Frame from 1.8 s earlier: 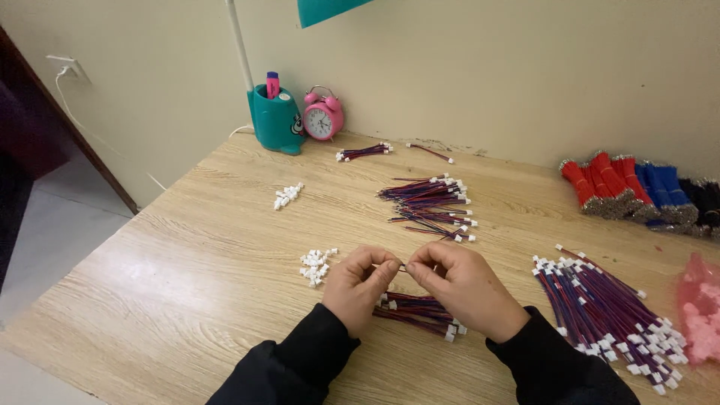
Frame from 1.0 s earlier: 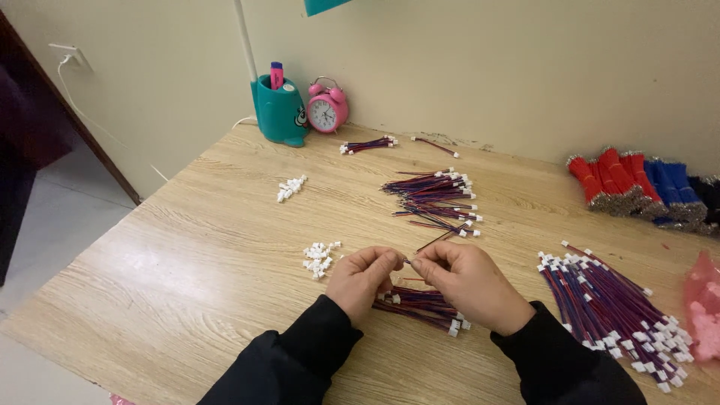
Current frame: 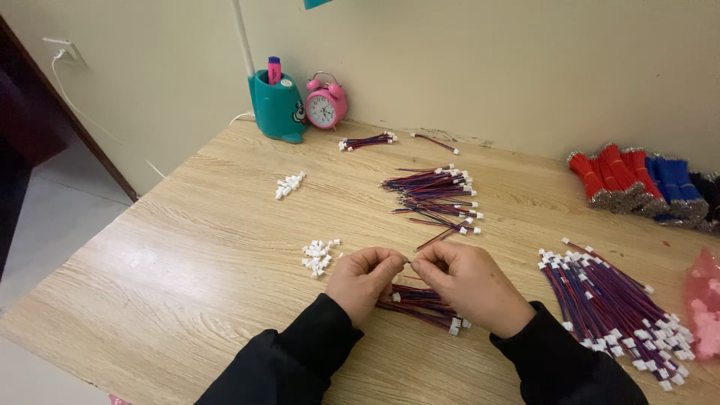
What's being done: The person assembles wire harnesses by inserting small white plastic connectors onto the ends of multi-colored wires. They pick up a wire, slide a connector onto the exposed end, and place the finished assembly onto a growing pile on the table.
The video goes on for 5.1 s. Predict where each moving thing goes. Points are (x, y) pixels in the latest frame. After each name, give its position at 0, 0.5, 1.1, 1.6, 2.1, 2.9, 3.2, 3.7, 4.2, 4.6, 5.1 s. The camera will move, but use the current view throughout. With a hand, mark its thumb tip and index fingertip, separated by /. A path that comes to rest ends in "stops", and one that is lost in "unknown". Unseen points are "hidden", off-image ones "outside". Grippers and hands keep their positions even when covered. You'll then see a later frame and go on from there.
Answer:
red and blue wire pair: (408, 261) (413, 262) (412, 265) (412, 262) (408, 271) (410, 274) (409, 276) (408, 271) (405, 265) stops
small white connector: hidden hidden hidden (390, 260) (397, 269) (401, 274) (404, 275) (403, 270) (396, 262) stops
left hand: (401, 258)/(404, 262) (373, 234)/(376, 236) (345, 255)/(344, 247) (392, 258)/(383, 259) (391, 259)/(400, 261) (396, 264)/(403, 264) (400, 268)/(403, 266) (400, 268)/(401, 257) (389, 260)/(394, 258) stops
right hand: (416, 265)/(415, 270) (419, 263)/(419, 267) (417, 266)/(420, 280) (418, 263)/(420, 276) (416, 271)/(423, 283) (414, 275)/(417, 281) (412, 278)/(416, 282) (414, 273)/(414, 279) (406, 272)/(404, 268) (413, 271)/(419, 274) (413, 272)/(420, 275)

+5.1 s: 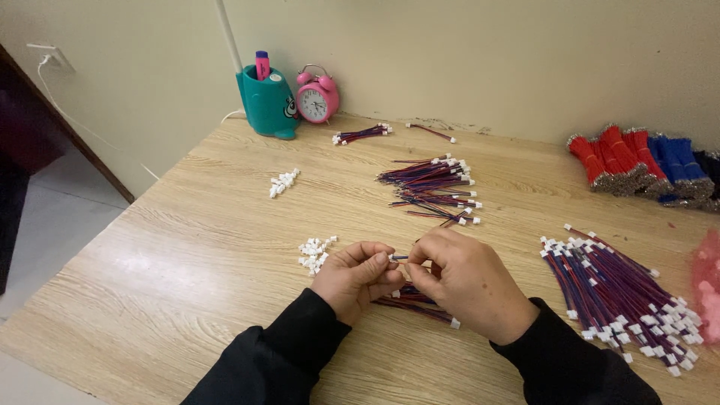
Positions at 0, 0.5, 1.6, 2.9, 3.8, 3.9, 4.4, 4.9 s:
red and blue wire pair: (402, 258) (402, 258) (432, 278) hidden hidden hidden hidden hidden
red and blue wire pair: hidden hidden (444, 227) (463, 209) (434, 240) (434, 237) (423, 264) (421, 255)
left hand: (386, 259)/(388, 254) (386, 260)/(389, 254) (390, 270)/(395, 266) (414, 241)/(412, 211) (403, 250)/(406, 255) (389, 250)/(390, 253) (416, 266)/(415, 272) (403, 259)/(405, 254)
right hand: (410, 267)/(418, 270) (412, 265)/(420, 268) (483, 221)/(479, 219) (495, 198)/(498, 192) (464, 243)/(460, 233) (480, 235)/(476, 222) (428, 272)/(427, 266) (437, 261)/(440, 273)

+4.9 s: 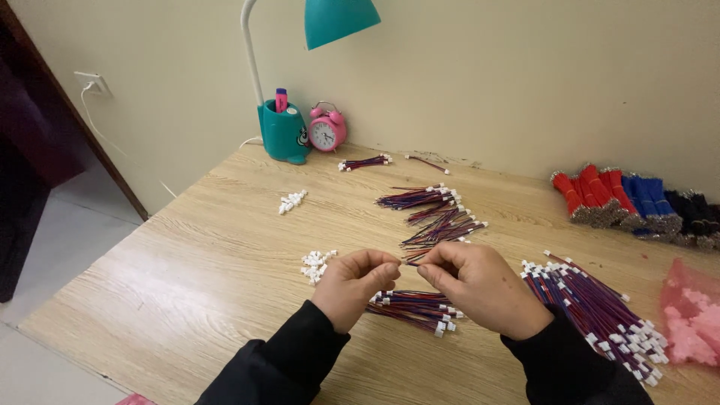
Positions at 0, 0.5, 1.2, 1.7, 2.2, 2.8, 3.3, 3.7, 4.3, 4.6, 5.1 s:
red and blue wire pair: (411, 264) (408, 268) (390, 294) (403, 279) (402, 277) (408, 269) (409, 274) (409, 279) (404, 279) (405, 279) (415, 284)
left hand: (395, 268)/(397, 265) (398, 267)/(398, 273) (379, 291)/(377, 298) (328, 245)/(329, 246) (343, 249)/(340, 249) (389, 271)/(393, 263) (392, 273)/(397, 266) (397, 277)/(400, 270) stops
right hand: (423, 269)/(426, 280) (417, 271)/(420, 285) (393, 296)/(399, 303) (405, 282)/(406, 296) (406, 279)/(406, 288) (417, 270)/(418, 281) (412, 271)/(414, 277) (411, 275)/(419, 281) (410, 275)/(412, 281) (408, 275)/(409, 280) (411, 297)/(406, 261)

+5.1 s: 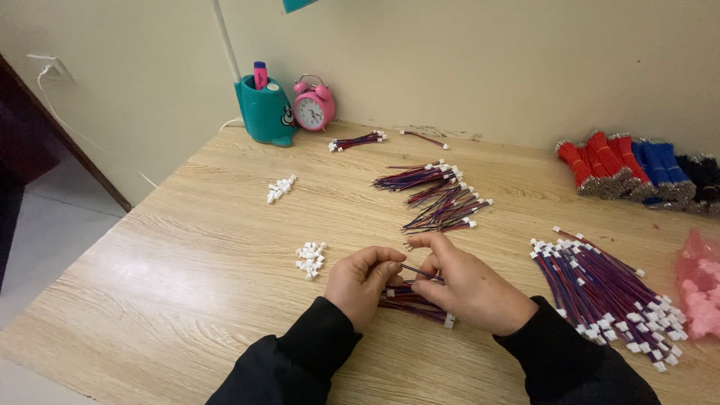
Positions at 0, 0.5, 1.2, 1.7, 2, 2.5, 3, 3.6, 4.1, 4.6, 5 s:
red and blue wire pair: (419, 271) (418, 268) (406, 261) (407, 263) (407, 263) (406, 265) (429, 282) hidden hidden hidden hidden
red and blue wire pair: hidden hidden hidden hidden hidden hidden (436, 231) (432, 235) (421, 226) (430, 232) (445, 236)
left hand: (397, 264)/(402, 258) (395, 261)/(402, 257) (393, 259)/(398, 255) (391, 261)/(398, 257) (392, 261)/(399, 257) (393, 263)/(399, 258) (391, 267)/(396, 265) (395, 269)/(402, 266) (387, 261)/(394, 252) (411, 250)/(408, 224) (440, 245)/(440, 242)
right hand: (416, 287)/(409, 248) (420, 279)/(411, 279) (409, 269)/(416, 270) (414, 270)/(422, 271) (416, 269)/(424, 271) (409, 270)/(419, 273) (475, 224)/(474, 221) (460, 231)/(463, 224) (450, 234)/(457, 234) (451, 231)/(462, 249) (448, 242)/(456, 257)

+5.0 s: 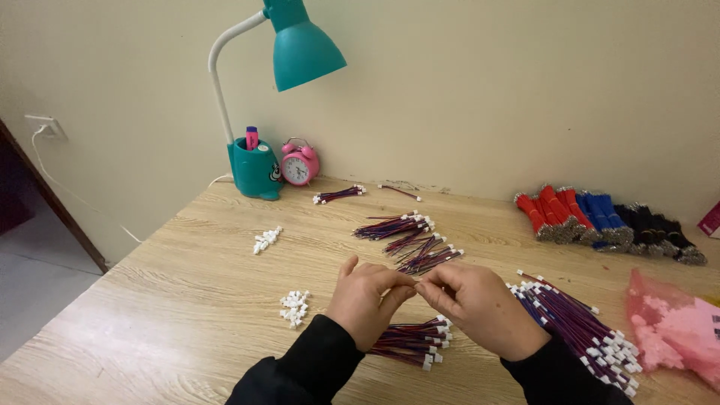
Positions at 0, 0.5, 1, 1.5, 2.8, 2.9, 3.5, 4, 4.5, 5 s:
red and blue wire pair: (416, 281) (423, 265) (393, 296) (381, 293) (381, 292) (379, 295) (378, 297) (377, 304) (379, 306) (379, 310)
small white connector: hidden hidden hidden hidden hidden hidden (358, 295) (367, 303) (371, 307) (373, 310)
red and blue wire pair: (385, 279) (368, 274) stops
left hand: (412, 290)/(413, 287) (388, 271)/(386, 286) (378, 299)/(376, 311) (369, 296)/(370, 293) (303, 278)/(300, 275) (310, 287)/(302, 281) (355, 292)/(358, 287) (363, 306)/(365, 296) (365, 310)/(367, 301) (369, 313)/(370, 302)
right hand: (418, 286)/(426, 300) (463, 258)/(464, 264) (386, 306)/(390, 294) (392, 295)/(390, 300) (387, 296)/(391, 308) (387, 298)/(391, 310) (385, 300)/(384, 306) (385, 309)/(386, 313) stops

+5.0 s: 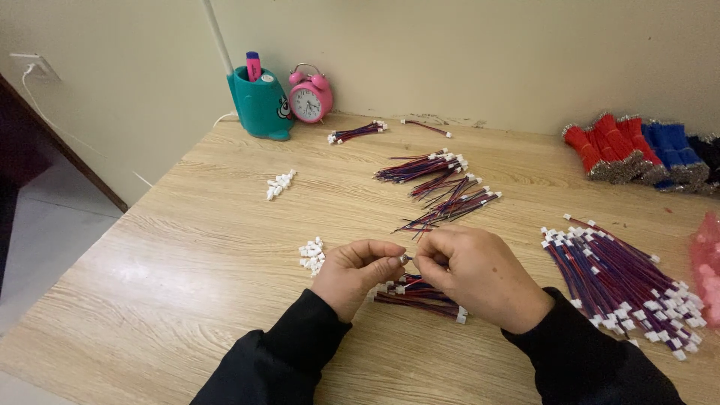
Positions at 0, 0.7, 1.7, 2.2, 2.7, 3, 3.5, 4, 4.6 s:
red and blue wire pair: (411, 259) (405, 255) (405, 254) (431, 267) hidden hidden hidden hidden hidden
red and blue wire pair: (416, 231) (416, 231) (416, 231) (416, 231) (448, 217) (430, 231) (402, 255) (400, 248) (389, 251)
left hand: (398, 262)/(399, 250) (391, 257)/(394, 247) (394, 258)/(396, 249) (391, 263)/(395, 253) (387, 256)/(395, 252) (385, 243)/(381, 217) (412, 259)/(418, 261) (388, 255)/(392, 255) (392, 250)/(395, 248)
right hand: (415, 263)/(426, 267) (412, 264)/(408, 269) (411, 259)/(422, 265) (471, 220)/(469, 215) (468, 230)/(467, 239) (458, 213)/(464, 242) (425, 247)/(431, 258) (443, 223)/(438, 212) (418, 250)/(426, 263)

